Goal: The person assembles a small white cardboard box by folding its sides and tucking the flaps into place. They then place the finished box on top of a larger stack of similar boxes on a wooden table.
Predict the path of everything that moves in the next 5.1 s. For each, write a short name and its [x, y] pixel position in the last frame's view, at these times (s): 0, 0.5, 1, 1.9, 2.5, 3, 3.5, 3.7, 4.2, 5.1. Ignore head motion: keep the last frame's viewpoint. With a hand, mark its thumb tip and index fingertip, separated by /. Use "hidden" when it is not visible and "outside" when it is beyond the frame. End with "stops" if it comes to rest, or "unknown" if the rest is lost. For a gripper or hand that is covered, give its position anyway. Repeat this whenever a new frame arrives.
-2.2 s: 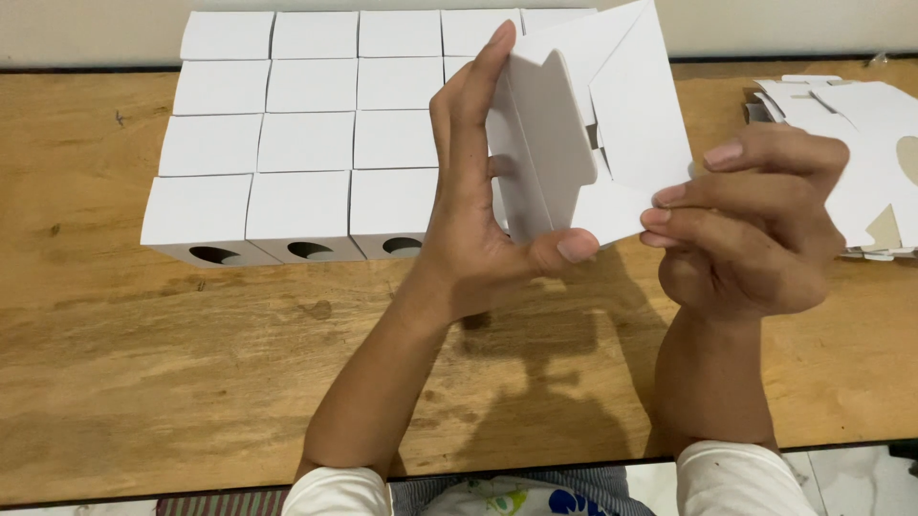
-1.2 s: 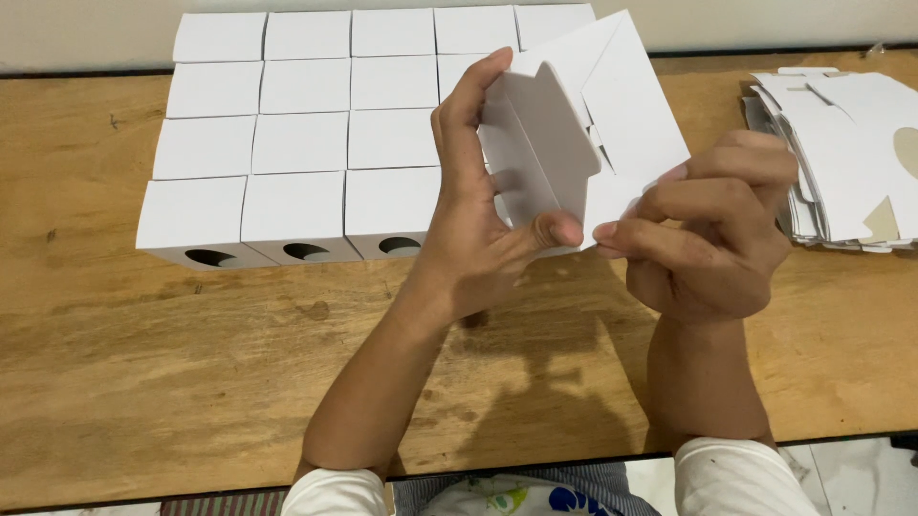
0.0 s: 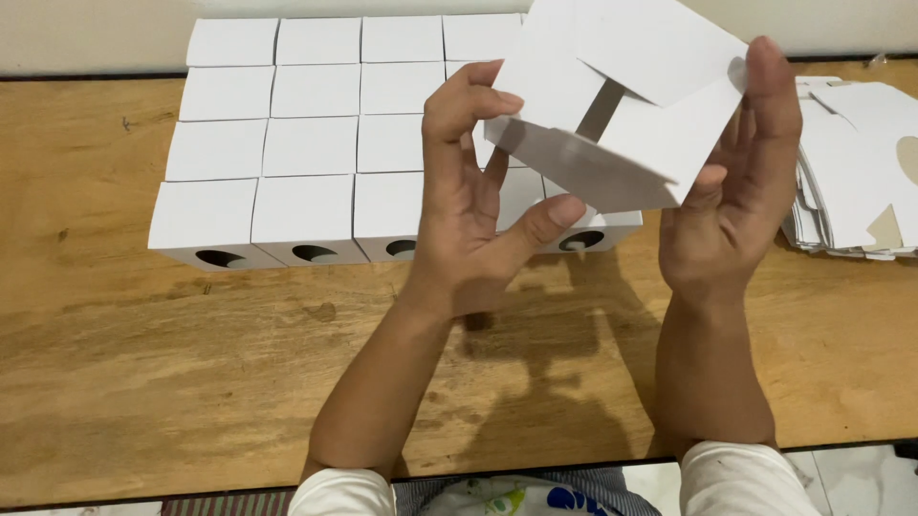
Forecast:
small white cardboard box with oval hole: [614, 103] [618, 93] [632, 112] [621, 106] [625, 102] [638, 107] [630, 104] [628, 109] [628, 124] [612, 170]
left hand: [573, 208]/[511, 109] [570, 185]/[555, 168] [561, 235]/[557, 197] [554, 193]/[528, 240] [576, 206]/[553, 211] [574, 208]/[501, 54] [561, 174]/[510, 60] [550, 168]/[505, 69] [584, 192]/[504, 55] [563, 213]/[563, 149]
right hand: [709, 172]/[769, 49] [720, 145]/[750, 46] [695, 220]/[678, 191] [649, 183]/[737, 167] [671, 177]/[688, 158] [650, 202]/[721, 118] [645, 185]/[714, 129] [641, 181]/[697, 141] [680, 173]/[690, 128] [736, 184]/[744, 156]

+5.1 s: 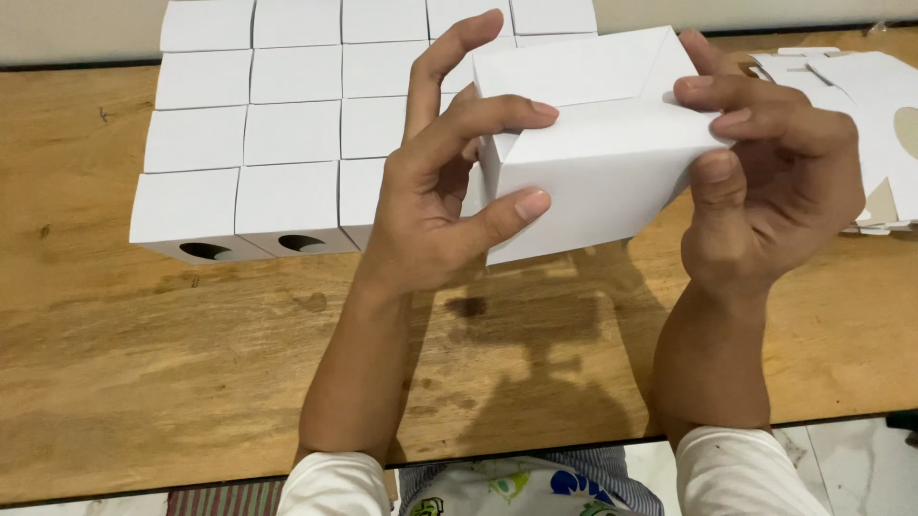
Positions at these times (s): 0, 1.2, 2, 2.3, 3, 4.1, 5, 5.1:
small white cardboard box with oval hole: [595, 146] [606, 144] [563, 125] [586, 128] [559, 127] [564, 134] [559, 172] [594, 178]
left hand: [545, 193]/[543, 124] [564, 188]/[565, 153] [518, 154]/[520, 155] [558, 176]/[555, 154] [550, 167]/[544, 166] [576, 191]/[568, 156] [483, 111]/[497, 95] [481, 162]/[493, 76]
right hand: [724, 157]/[734, 127] [743, 151]/[713, 149] [652, 140]/[652, 126] [691, 134]/[676, 145] [621, 159]/[620, 144] [606, 173]/[599, 167] [650, 255]/[616, 108] [781, 196]/[638, 78]

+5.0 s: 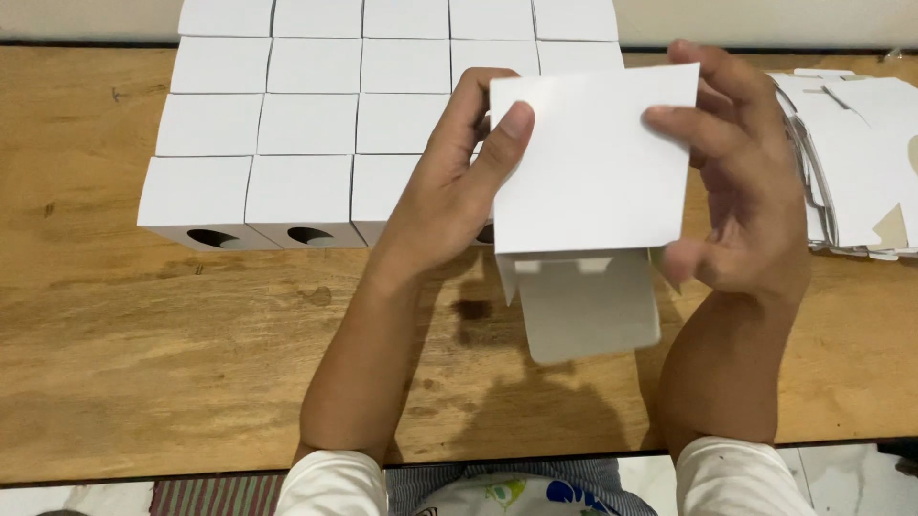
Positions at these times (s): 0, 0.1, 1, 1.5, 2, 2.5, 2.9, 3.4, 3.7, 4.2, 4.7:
small white cardboard box with oval hole: [591, 179] [626, 188] [569, 192] [592, 187] [586, 186] [575, 172] [581, 206] [559, 256] [538, 279] [508, 302] [514, 299]
left hand: [520, 113]/[531, 98] [519, 165]/[527, 79] [505, 86]/[519, 118] [557, 153]/[542, 119] [530, 171]/[507, 140] [561, 208]/[562, 136] [505, 233]/[544, 192] [503, 259]/[530, 217] [447, 337]/[466, 242] [493, 344]/[432, 253] [468, 317]/[463, 275]
right hand: [680, 269]/[652, 118] [824, 217]/[672, 90] [653, 144]/[631, 94] [677, 108]/[638, 121] [658, 166]/[643, 91] [642, 221]/[697, 83] [629, 245]/[624, 176] [611, 273]/[617, 255] [554, 317]/[575, 299] [546, 381]/[577, 344] [582, 353]/[566, 311]

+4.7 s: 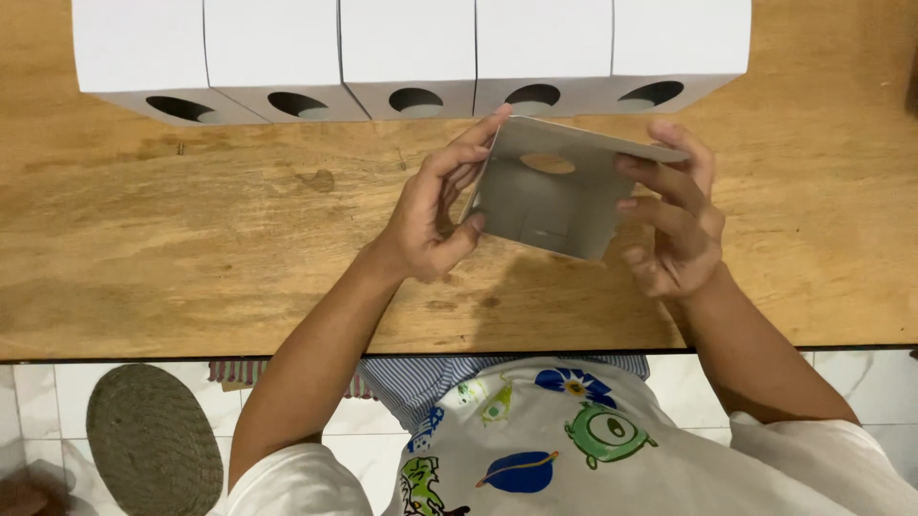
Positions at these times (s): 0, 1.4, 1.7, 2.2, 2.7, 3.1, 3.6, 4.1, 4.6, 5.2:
small white cardboard box with oval hole: [552, 189] [533, 213] [525, 208] [528, 208] [527, 211] [527, 212] [530, 212] [527, 211] [534, 239] [510, 241]
left hand: [493, 211]/[489, 158] [566, 281]/[533, 263] [566, 282]/[526, 266] [564, 289]/[521, 278] [564, 312]/[518, 280] [569, 320]/[513, 286] [566, 317]/[515, 288] [559, 314]/[523, 286] [470, 330]/[483, 251] [462, 295]/[461, 199]
right hand: [633, 257]/[617, 205] [596, 242]/[582, 243] [600, 242]/[596, 237] [594, 255]/[623, 269] [609, 262]/[618, 273] [590, 276]/[595, 290] [591, 270]/[600, 282] [563, 301]/[568, 296] [585, 281]/[582, 248] [569, 262]/[564, 241]

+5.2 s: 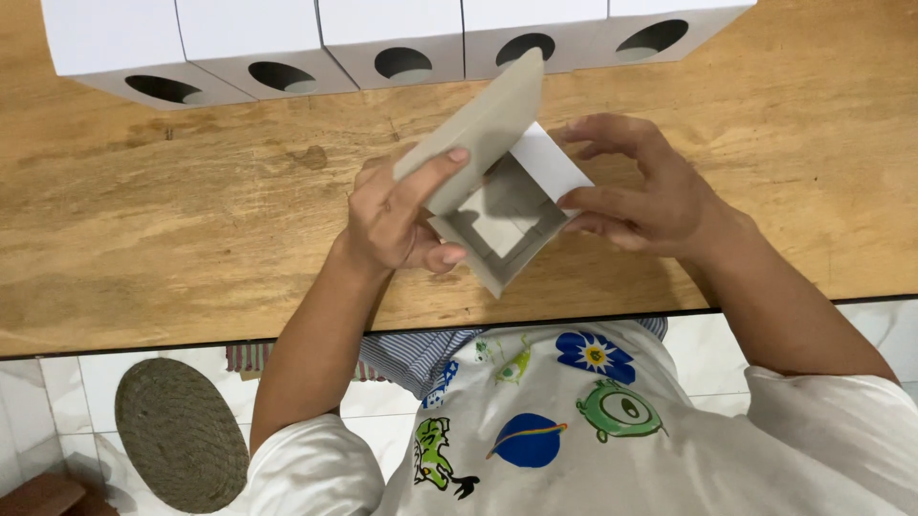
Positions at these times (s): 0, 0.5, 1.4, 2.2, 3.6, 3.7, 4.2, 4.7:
small white cardboard box with oval hole: [505, 201] [519, 212] [540, 203] [526, 161] [527, 165] [528, 166] [533, 157] [535, 159]
left hand: [457, 259]/[451, 157] [476, 297]/[483, 247] [482, 307]/[425, 122] [488, 197]/[438, 139] [496, 219]/[452, 161] [494, 216]/[453, 161] [490, 198]/[454, 157] [492, 211]/[454, 158]
right hand: [569, 220]/[563, 198] [586, 215]/[568, 204] [592, 277]/[554, 229] [584, 201]/[571, 214] [572, 241]/[560, 169] [577, 229]/[562, 169] [614, 164]/[601, 167] [618, 167]/[607, 172]

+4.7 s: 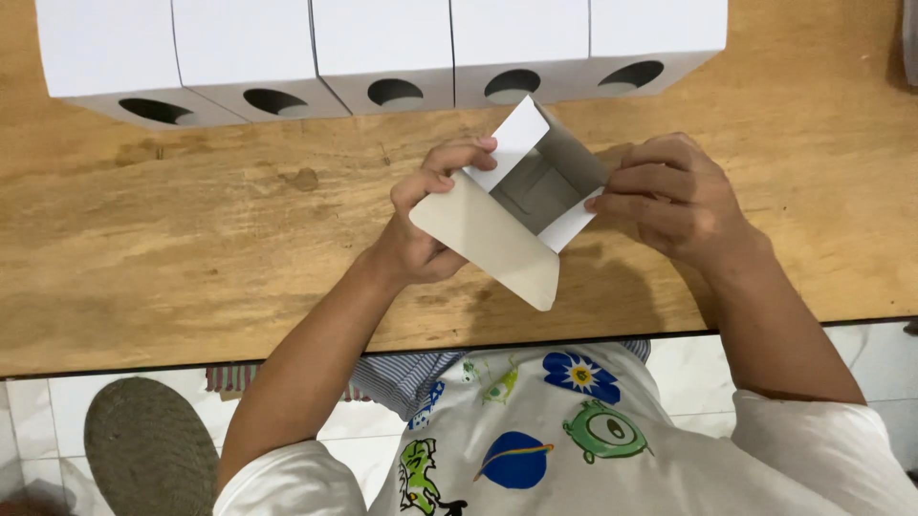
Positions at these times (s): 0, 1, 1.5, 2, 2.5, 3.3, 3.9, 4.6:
small white cardboard box with oval hole: [525, 189] [522, 204] [515, 204] [516, 200] [522, 199] [529, 258] [529, 267] [545, 239]
left hand: [484, 237]/[449, 188] [488, 259]/[444, 186] [494, 262]/[446, 178] [469, 266]/[444, 177] [472, 264]/[466, 185] [475, 330]/[513, 254] [480, 348]/[498, 278] [512, 343]/[529, 253]
right hand: [604, 197]/[593, 201] [596, 239]/[577, 242] [560, 251]/[557, 250] [564, 276]/[543, 271] [571, 275]/[548, 265] [556, 322]/[550, 284] [572, 325]/[549, 292] [595, 305]/[565, 256]

